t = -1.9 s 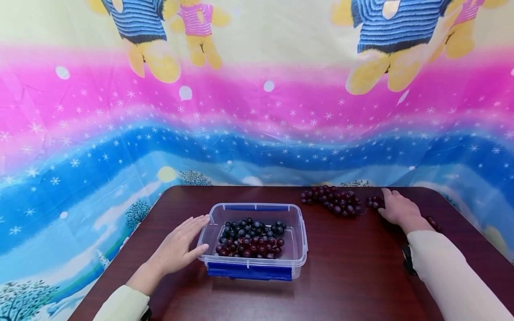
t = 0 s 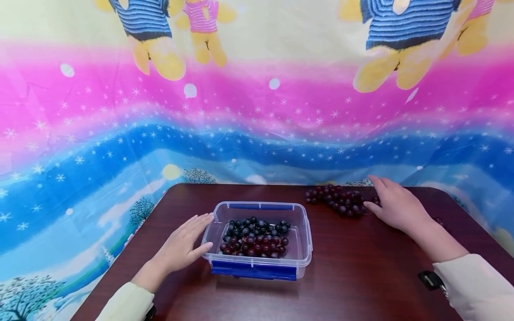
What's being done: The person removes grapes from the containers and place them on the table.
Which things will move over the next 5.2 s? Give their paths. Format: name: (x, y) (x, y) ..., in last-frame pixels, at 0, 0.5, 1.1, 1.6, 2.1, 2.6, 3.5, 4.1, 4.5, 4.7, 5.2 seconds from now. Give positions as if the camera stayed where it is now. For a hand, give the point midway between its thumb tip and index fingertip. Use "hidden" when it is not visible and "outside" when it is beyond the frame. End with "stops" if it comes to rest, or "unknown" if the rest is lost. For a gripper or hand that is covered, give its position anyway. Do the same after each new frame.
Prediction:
red and purple grape bunch: (255, 246) (255, 246) (255, 246) (255, 246) (255, 246) (255, 246) (243, 248) stops
right hand: (370, 190) (331, 195) (289, 216) (266, 234) (255, 245) (254, 250) (248, 242) (246, 242) stops

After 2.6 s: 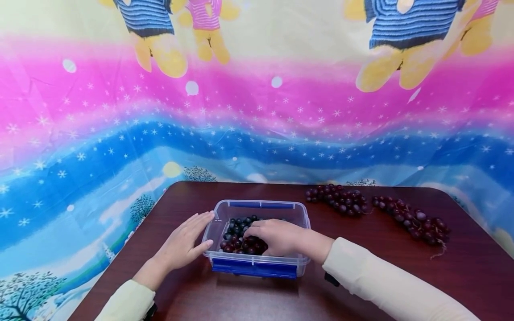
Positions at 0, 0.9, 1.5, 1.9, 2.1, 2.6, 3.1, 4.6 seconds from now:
right hand: (254, 248) (249, 240) (246, 240) (245, 240) (245, 241) (244, 243) (242, 242) (244, 233)

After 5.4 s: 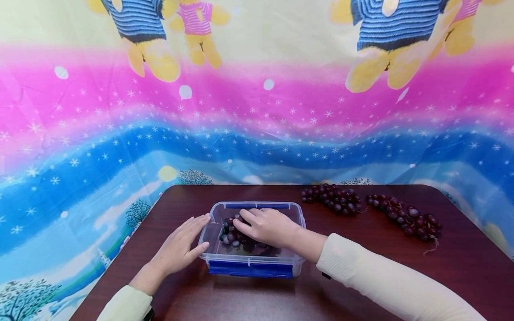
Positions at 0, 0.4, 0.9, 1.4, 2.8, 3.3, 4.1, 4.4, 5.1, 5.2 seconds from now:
red and purple grape bunch: (248, 239) (250, 235) (252, 231) (256, 226) (280, 194) (306, 191) (342, 210) (348, 221) (350, 241) (350, 242)
right hand: (243, 222) (246, 222) (246, 221) (250, 219) (275, 187) (302, 182) (339, 196) (346, 205) (347, 226) (346, 228)

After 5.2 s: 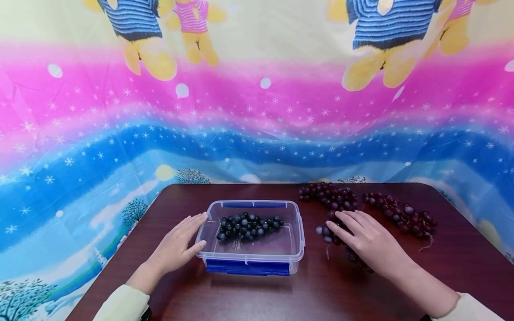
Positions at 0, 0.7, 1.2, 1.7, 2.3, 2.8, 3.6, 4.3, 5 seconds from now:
right hand: (342, 225) (333, 223) (332, 220) (332, 220) (332, 223) (332, 225) (334, 223) (337, 220) (327, 213)

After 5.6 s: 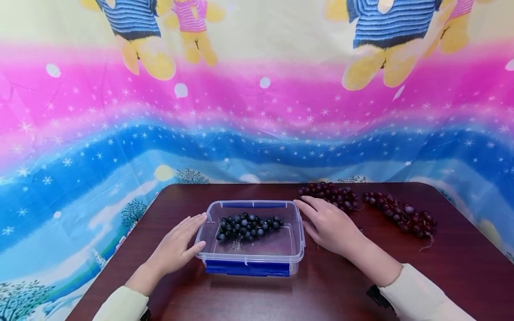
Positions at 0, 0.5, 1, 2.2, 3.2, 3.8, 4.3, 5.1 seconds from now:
right hand: (301, 212) (275, 215) (249, 221) (243, 226) (248, 230) (252, 229) (251, 228) (244, 225)

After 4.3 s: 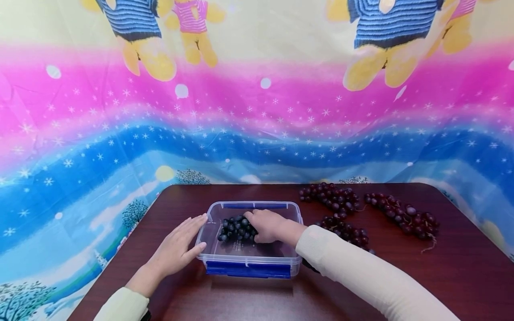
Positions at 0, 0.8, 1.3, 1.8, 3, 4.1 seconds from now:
black grape bunch: (243, 229) (241, 231) (243, 228) (243, 225) (281, 202) (361, 194)
right hand: (252, 228) (245, 226) (242, 226) (246, 223) (289, 193) (374, 192)

